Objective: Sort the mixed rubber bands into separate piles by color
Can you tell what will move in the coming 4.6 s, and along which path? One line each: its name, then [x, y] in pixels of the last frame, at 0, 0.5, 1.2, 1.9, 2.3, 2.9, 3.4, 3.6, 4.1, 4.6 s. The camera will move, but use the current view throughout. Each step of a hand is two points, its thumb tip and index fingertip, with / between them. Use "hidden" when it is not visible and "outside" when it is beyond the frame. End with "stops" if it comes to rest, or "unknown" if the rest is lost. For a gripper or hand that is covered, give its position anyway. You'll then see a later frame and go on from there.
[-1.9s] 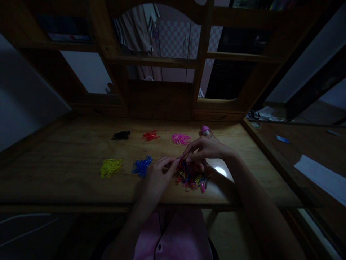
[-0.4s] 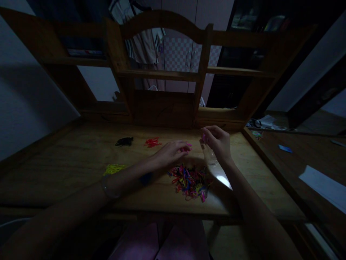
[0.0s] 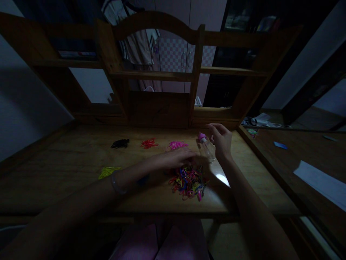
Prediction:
yellow rubber band: hidden hidden [201, 158] [182, 154] [172, 155] [103, 171] hidden hidden hidden hidden
left hand: [191, 163]/[193, 166] [202, 172]/[210, 175] [202, 158]/[202, 159] [184, 156]/[181, 154] [173, 155]/[172, 156] [103, 170]/[106, 167] [179, 184]/[188, 182] [194, 191]/[204, 192] [195, 190]/[200, 190] [194, 182]/[192, 184]
right hand: [210, 125]/[208, 127] [209, 126]/[207, 127] [210, 125]/[207, 127] [185, 152]/[186, 156] [178, 163]/[180, 166] [192, 134]/[190, 140] [193, 133]/[192, 139] stops

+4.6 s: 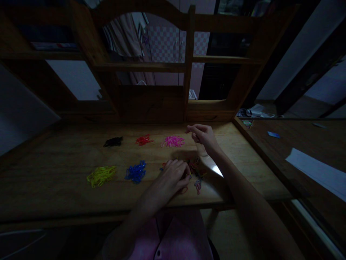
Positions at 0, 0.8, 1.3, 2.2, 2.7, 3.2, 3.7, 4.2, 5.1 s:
yellow rubber band: hidden [174, 157] [174, 160] [174, 161] [174, 156] [174, 157] [174, 153] [173, 157] [166, 153]
left hand: [191, 176]/[189, 177] [174, 161]/[170, 158] [173, 163]/[172, 157] [175, 165]/[170, 163] [173, 161]/[169, 160] [176, 164]/[174, 157] [176, 158]/[176, 156] [171, 159]/[171, 155] [165, 155]/[164, 153]
right hand: [190, 125]/[188, 133] [176, 160]/[176, 156] [178, 155]/[179, 155] [178, 156]/[178, 156] [177, 160]/[177, 155] [176, 157]/[177, 151] [178, 156]/[179, 151] [178, 158]/[179, 154] [177, 163]/[179, 156]

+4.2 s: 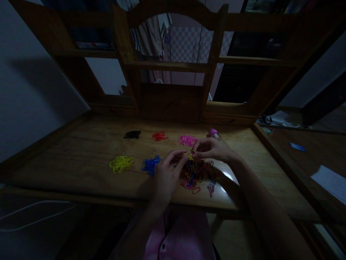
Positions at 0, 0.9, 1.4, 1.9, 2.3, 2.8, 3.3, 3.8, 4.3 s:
yellow rubber band: [190, 156] [183, 152] [117, 164] hidden hidden hidden hidden hidden hidden
black rubber band: [193, 152] [191, 154] [191, 151] [189, 151] [186, 155] [184, 159] [164, 159] [129, 157] [129, 128]
pink rubber band: hidden hidden [192, 153] [189, 154] [187, 157] [170, 157] [151, 156] [131, 155] [179, 135]
left hand: [188, 158]/[188, 154] [182, 153]/[181, 151] [116, 164]/[116, 163] [110, 160]/[113, 158] [177, 162]/[175, 158] [183, 162]/[182, 162] [162, 163]/[164, 155] [129, 159]/[134, 155] [127, 127]/[131, 127]
right hand: [195, 158]/[195, 154] [193, 163]/[195, 156] [191, 156]/[193, 153] [191, 152]/[189, 151] [187, 156]/[187, 155] [183, 161]/[184, 159] [165, 163]/[167, 161] [130, 162]/[130, 161] [181, 134]/[179, 135]

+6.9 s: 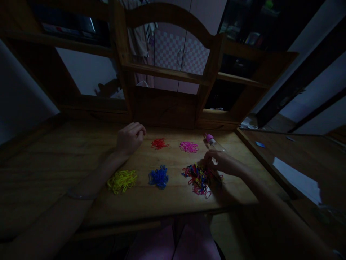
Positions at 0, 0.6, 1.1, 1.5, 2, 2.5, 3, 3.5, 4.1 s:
red rubber band: [205, 162] [163, 141] hidden hidden hidden hidden hidden hidden hidden
yellow rubber band: hidden hidden hidden hidden [203, 170] [205, 165] [204, 164] [205, 160] [161, 143]
right hand: [211, 165]/[206, 163] [167, 145]/[163, 138] [208, 167]/[203, 162] [203, 174]/[200, 174] [207, 167]/[206, 166] [207, 164]/[205, 162] [205, 165]/[205, 162] [211, 163]/[206, 159] [166, 145]/[162, 142]

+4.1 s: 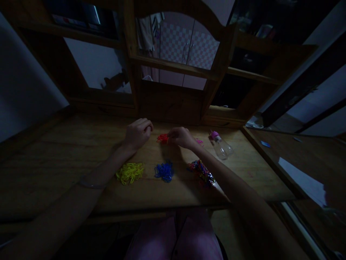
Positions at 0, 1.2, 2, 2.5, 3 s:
blue rubber band: hidden hidden [194, 161] [172, 169] hidden
left hand: [149, 128]/[152, 131] [150, 129]/[153, 132] [150, 128]/[153, 132] [150, 128]/[153, 132] [160, 133]/[164, 137]
right hand: [172, 140]/[168, 137] [190, 168]/[191, 170] [197, 161]/[195, 161] [179, 169]/[175, 168] [197, 163]/[192, 164]

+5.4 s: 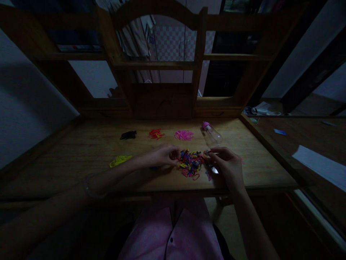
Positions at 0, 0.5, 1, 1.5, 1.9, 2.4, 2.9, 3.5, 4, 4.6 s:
small bunch of red rubber bands: hidden hidden [183, 151] [186, 157] [186, 153] [186, 153] [185, 154] [171, 150] [144, 131] [155, 134]
right hand: [211, 154]/[211, 151] [211, 154]/[209, 151] [210, 153]/[209, 150] [210, 151]/[208, 149] [210, 148]/[209, 147] [210, 149]/[209, 147] [208, 149]/[206, 149] [205, 153]/[200, 147] [215, 151]/[212, 150] [214, 152]/[212, 152]

